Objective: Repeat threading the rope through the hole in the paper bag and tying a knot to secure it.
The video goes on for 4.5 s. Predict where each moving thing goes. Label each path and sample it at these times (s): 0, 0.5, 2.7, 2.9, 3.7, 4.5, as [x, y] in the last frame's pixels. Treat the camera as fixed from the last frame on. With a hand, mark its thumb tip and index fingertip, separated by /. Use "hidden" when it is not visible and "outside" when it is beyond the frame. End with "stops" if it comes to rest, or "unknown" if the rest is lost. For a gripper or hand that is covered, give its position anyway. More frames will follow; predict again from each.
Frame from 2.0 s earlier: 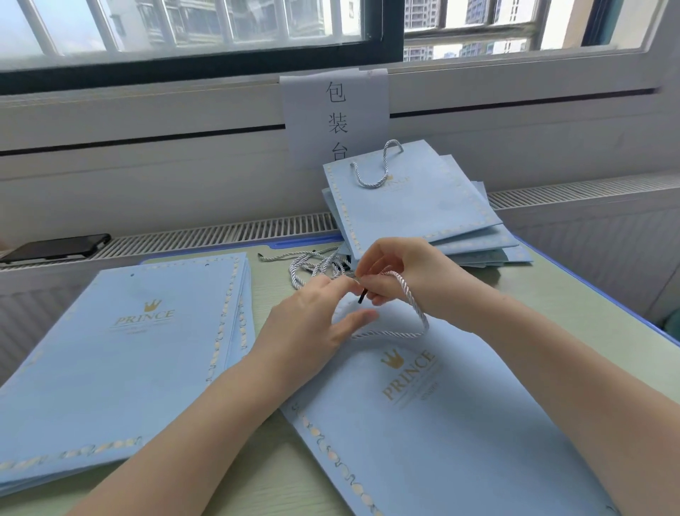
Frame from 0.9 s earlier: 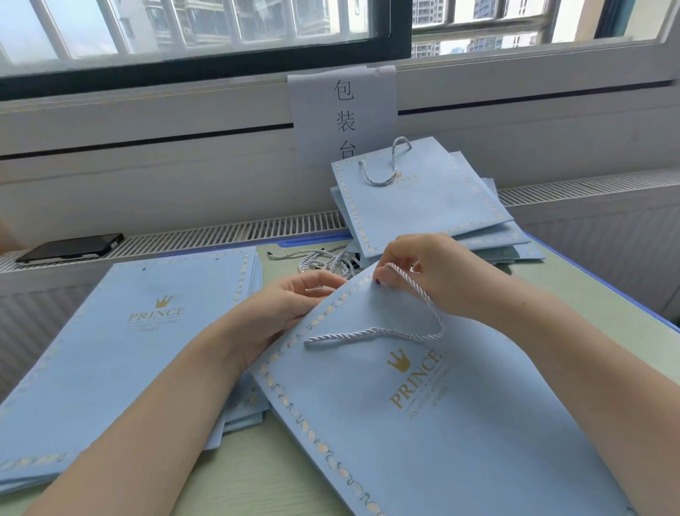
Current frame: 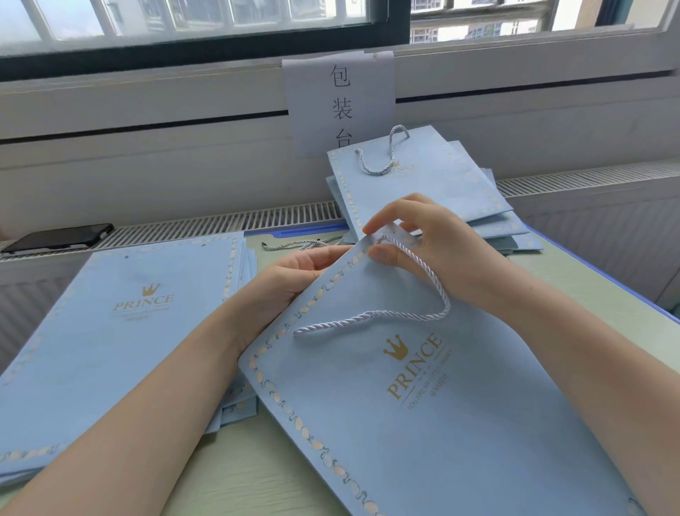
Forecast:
light blue PRINCE paper bag: [430, 399] [434, 409] [328, 273] [411, 293] [438, 344] [445, 363]
silver twisted rope handle: [420, 317] [404, 314] hidden hidden hidden hidden
left hand: [341, 284]/[374, 257] [339, 279]/[367, 272] unknown
right hand: [366, 249]/[362, 232] [372, 253]/[373, 257] [404, 200]/[385, 205] [456, 200]/[440, 214] [419, 222]/[414, 193] [430, 233]/[392, 214]

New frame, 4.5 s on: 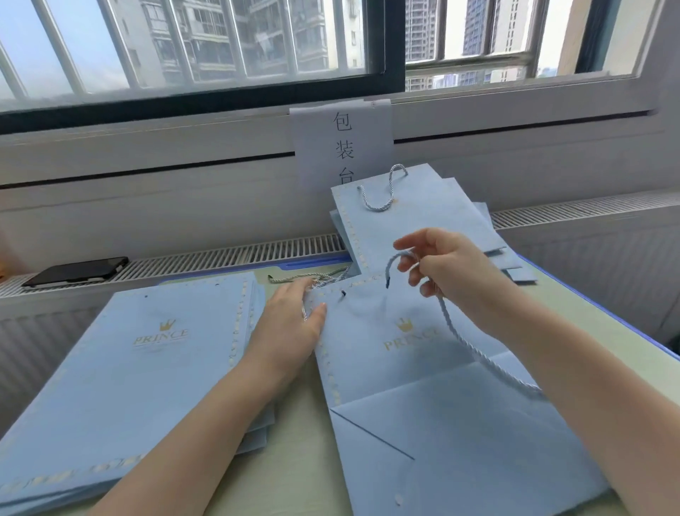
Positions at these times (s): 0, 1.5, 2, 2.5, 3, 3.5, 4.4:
light blue PRINCE paper bag: [446, 394] [411, 391] [417, 392] [414, 391] [425, 393] [425, 398] [432, 397]
silver twisted rope handle: [452, 325] [443, 369] [427, 363] [433, 372] [434, 369] [434, 374] [390, 257]
left hand: [322, 299]/[314, 273] [323, 267]/[324, 277] [329, 266]/[334, 271] [326, 274]/[333, 289] [330, 292]/[335, 288] [334, 322]/[329, 310] [328, 299]/[323, 293]
right hand: [427, 269]/[392, 251] [332, 291]/[334, 294] [336, 287]/[332, 273] [328, 295]/[332, 271] [349, 308]/[349, 288] [350, 326]/[344, 322] [437, 213]/[438, 246]

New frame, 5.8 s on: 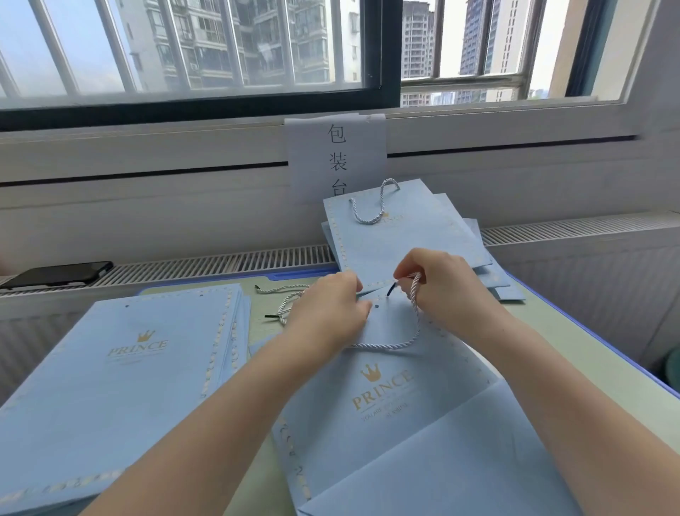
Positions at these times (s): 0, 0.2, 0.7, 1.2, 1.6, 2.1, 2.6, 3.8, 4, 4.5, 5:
light blue PRINCE paper bag: [414, 426] [408, 424] [381, 419] [380, 414] [380, 413] [394, 413] [389, 415] [390, 242] [395, 216] [312, 176] [356, 204]
silver twisted rope handle: hidden hidden hidden hidden hidden hidden hidden hidden hidden [376, 133] [373, 164]
silver twisted rope handle: [406, 343] [396, 358] [390, 369] [390, 378] [389, 382] [381, 361] [376, 393] [418, 206] [397, 190] hidden hidden
left hand: [367, 299]/[361, 294] [369, 314]/[357, 309] [356, 296]/[353, 302] [355, 280]/[362, 287] [349, 291]/[366, 294] [340, 287]/[349, 285] [344, 286]/[347, 286] [427, 319]/[411, 224] [360, 313]/[390, 223] [308, 240]/[327, 249] [279, 252]/[284, 243]
right hand: [411, 276]/[395, 275] [400, 281]/[380, 285] [376, 285]/[373, 284] [364, 290]/[358, 293] [364, 294]/[364, 284] [381, 278]/[384, 259] [361, 319]/[394, 333] [464, 216]/[444, 223] [468, 189]/[424, 199] [361, 262]/[337, 278] [437, 187]/[376, 200]

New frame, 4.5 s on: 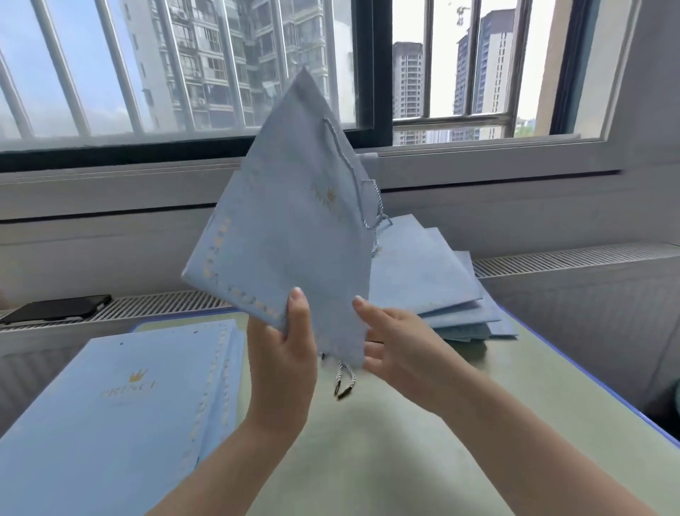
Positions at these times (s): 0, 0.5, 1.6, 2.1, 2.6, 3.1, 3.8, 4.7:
light blue PRINCE paper bag: [297, 229] [345, 249] [391, 270] stops
light blue PRINCE paper bag: [108, 420] [108, 420] [108, 420] [108, 420] [108, 420] [108, 420] [108, 420] [138, 440]
silver twisted rope handle: [359, 186] [363, 210] [385, 235] stops
silver twisted rope handle: hidden hidden [321, 342] [357, 325] [311, 300] [302, 278] [325, 358] [229, 410]
left hand: [297, 283]/[315, 292] [271, 291]/[275, 283] [332, 360]/[331, 357] [347, 315]/[354, 324] [290, 266]/[300, 259] [217, 294]/[213, 286] [328, 321]/[327, 325] [62, 387]/[79, 368]
right hand: [350, 301]/[328, 317] [418, 235]/[362, 244] [400, 313]/[390, 317] [416, 307]/[410, 294] [324, 325]/[323, 296] [375, 269]/[360, 288] [330, 335]/[319, 333] [227, 405]/[223, 410]

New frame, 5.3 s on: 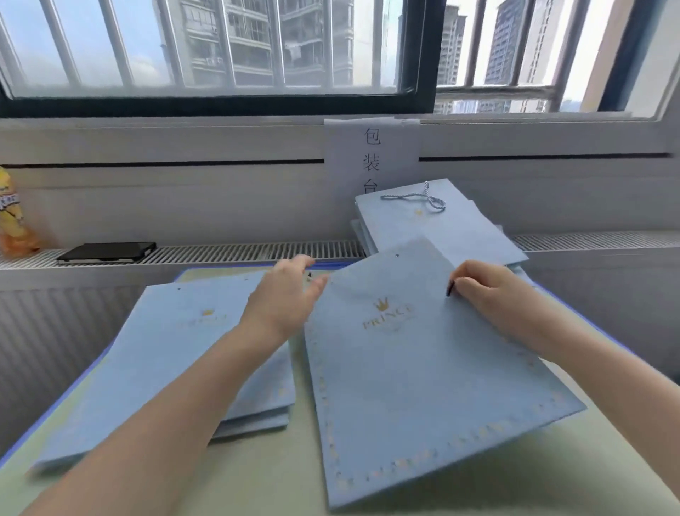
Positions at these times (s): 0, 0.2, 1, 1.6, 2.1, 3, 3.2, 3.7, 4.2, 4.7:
light blue PRINCE paper bag: [420, 367] [446, 379] [461, 401] [461, 396] [458, 405] [451, 420] [452, 421] [452, 420] [455, 426] [450, 416]
silver twisted rope handle: [452, 287] [478, 300] [450, 298] [389, 304] [382, 305] [375, 341] [365, 352] [405, 280] [412, 367] [416, 370]
left hand: [322, 273]/[311, 259] [351, 295]/[339, 279] [350, 299]/[358, 297] [349, 279]/[366, 287] [341, 283]/[371, 296] [341, 324]/[345, 328] [352, 316]/[351, 332] [366, 312]/[339, 338] [391, 325]/[375, 308] [368, 308]/[372, 308]
right hand: [459, 282]/[448, 297] [483, 299]/[473, 312] [365, 290]/[363, 292] [376, 302]/[382, 303] [369, 309]/[365, 291] [359, 321]/[359, 320] [367, 355]/[373, 353] [444, 228]/[434, 249] [389, 309]/[384, 308] [383, 301]/[379, 300]

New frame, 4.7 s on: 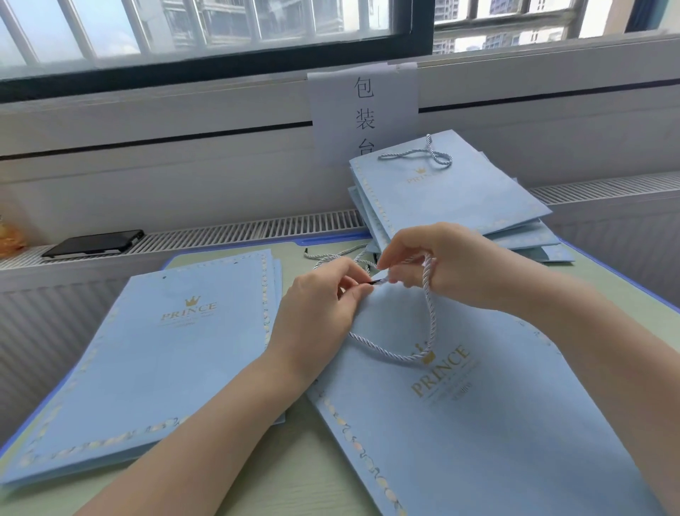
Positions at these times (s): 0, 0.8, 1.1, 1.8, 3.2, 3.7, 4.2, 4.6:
light blue PRINCE paper bag: [467, 404] [468, 400] [460, 396] [459, 377] [434, 279] [408, 189] [460, 253] [478, 291]
silver twisted rope handle: [425, 349] [431, 350] [426, 360] [438, 347] [398, 241] [412, 125] hidden hidden
left hand: [367, 282]/[371, 283] [373, 278]/[369, 278] [369, 257]/[375, 277] [401, 278]/[424, 271] [265, 181]/[266, 173] [385, 228]/[396, 208] [325, 253]/[341, 248] [360, 287]/[350, 284]
right hand: [383, 274]/[377, 273] [417, 257]/[409, 262] [408, 271]/[397, 276] [413, 253]/[413, 256] [478, 184]/[472, 207] [385, 220]/[377, 224] [527, 158]/[515, 152] [536, 217]/[538, 203]

